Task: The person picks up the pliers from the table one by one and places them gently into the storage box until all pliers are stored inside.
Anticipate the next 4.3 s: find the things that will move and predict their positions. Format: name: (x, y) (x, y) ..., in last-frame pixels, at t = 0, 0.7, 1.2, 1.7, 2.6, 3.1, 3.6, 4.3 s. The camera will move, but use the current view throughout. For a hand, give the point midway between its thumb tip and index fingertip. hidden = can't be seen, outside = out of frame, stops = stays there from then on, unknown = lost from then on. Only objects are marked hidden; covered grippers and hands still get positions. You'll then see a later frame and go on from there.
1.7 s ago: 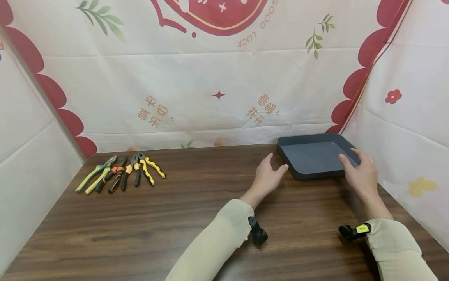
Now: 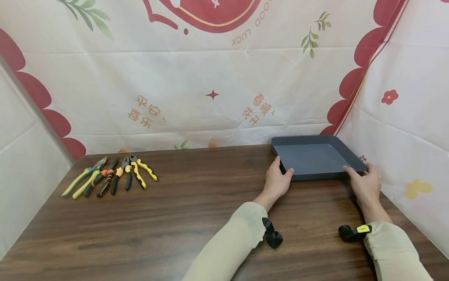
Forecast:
dark gray rectangular tray: (316, 158) (311, 159) (301, 159) (291, 159) (267, 160) (255, 160) (242, 162) (225, 163)
left hand: (293, 161) (286, 162) (274, 163) (263, 163) (239, 164) (226, 166) (213, 168) (194, 169)
right hand: (363, 163) (362, 165) (351, 165) (342, 165) (315, 165) (300, 166) (285, 169) (267, 171)

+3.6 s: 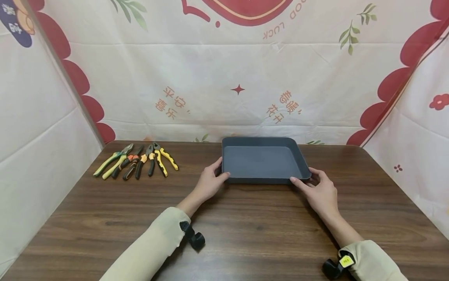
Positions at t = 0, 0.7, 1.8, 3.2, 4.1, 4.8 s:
dark gray rectangular tray: (263, 161) (245, 160) (237, 160) stops
left hand: (233, 164) (213, 163) (202, 156) (177, 153) (177, 158) (179, 158)
right hand: (309, 173) (288, 173) (284, 164) (282, 166) unknown

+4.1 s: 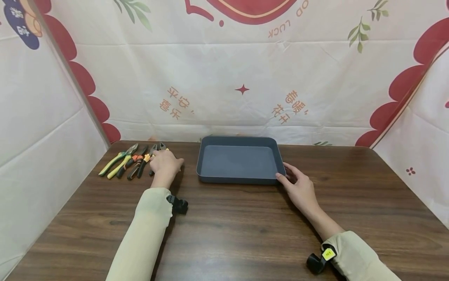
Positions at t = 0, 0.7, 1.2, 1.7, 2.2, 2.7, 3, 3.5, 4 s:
yellow-handled pliers: (166, 155) (168, 154) (169, 155) (168, 157) (174, 153) (179, 149) (183, 146) (192, 139) (203, 137)
left hand: (180, 159) (182, 159) (180, 159) (178, 159) (183, 150) (187, 147) (191, 144) (199, 140) (211, 139)

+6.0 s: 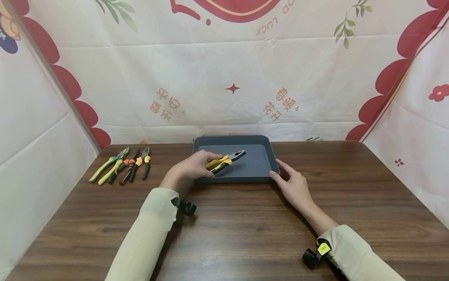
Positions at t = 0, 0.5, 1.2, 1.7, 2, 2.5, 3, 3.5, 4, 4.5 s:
left hand: (226, 165) (227, 168) (227, 171) (227, 171) (228, 164) (212, 154) (190, 143) (163, 142) (153, 150) (151, 154)

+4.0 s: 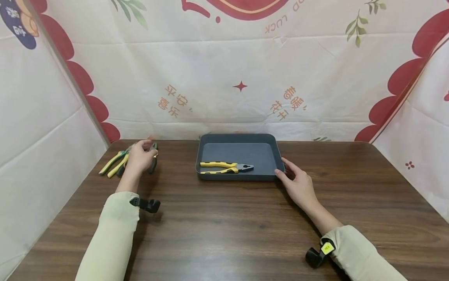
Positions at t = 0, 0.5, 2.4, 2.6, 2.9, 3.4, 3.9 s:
black and light orange pliers: (152, 157) (152, 157) (159, 158) (159, 158) (160, 158) (160, 158) (163, 152)
left hand: (160, 145) (159, 150) (169, 154) (170, 154) (172, 155) (170, 155) (173, 149)

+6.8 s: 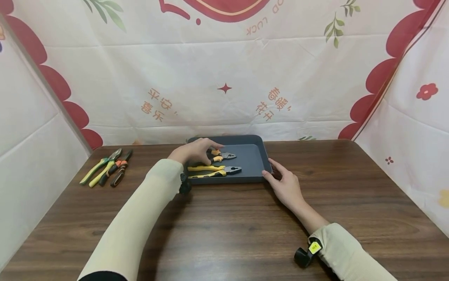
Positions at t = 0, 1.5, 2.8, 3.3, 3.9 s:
left hand: (225, 155) (210, 147) (152, 151) (138, 156) (131, 162)

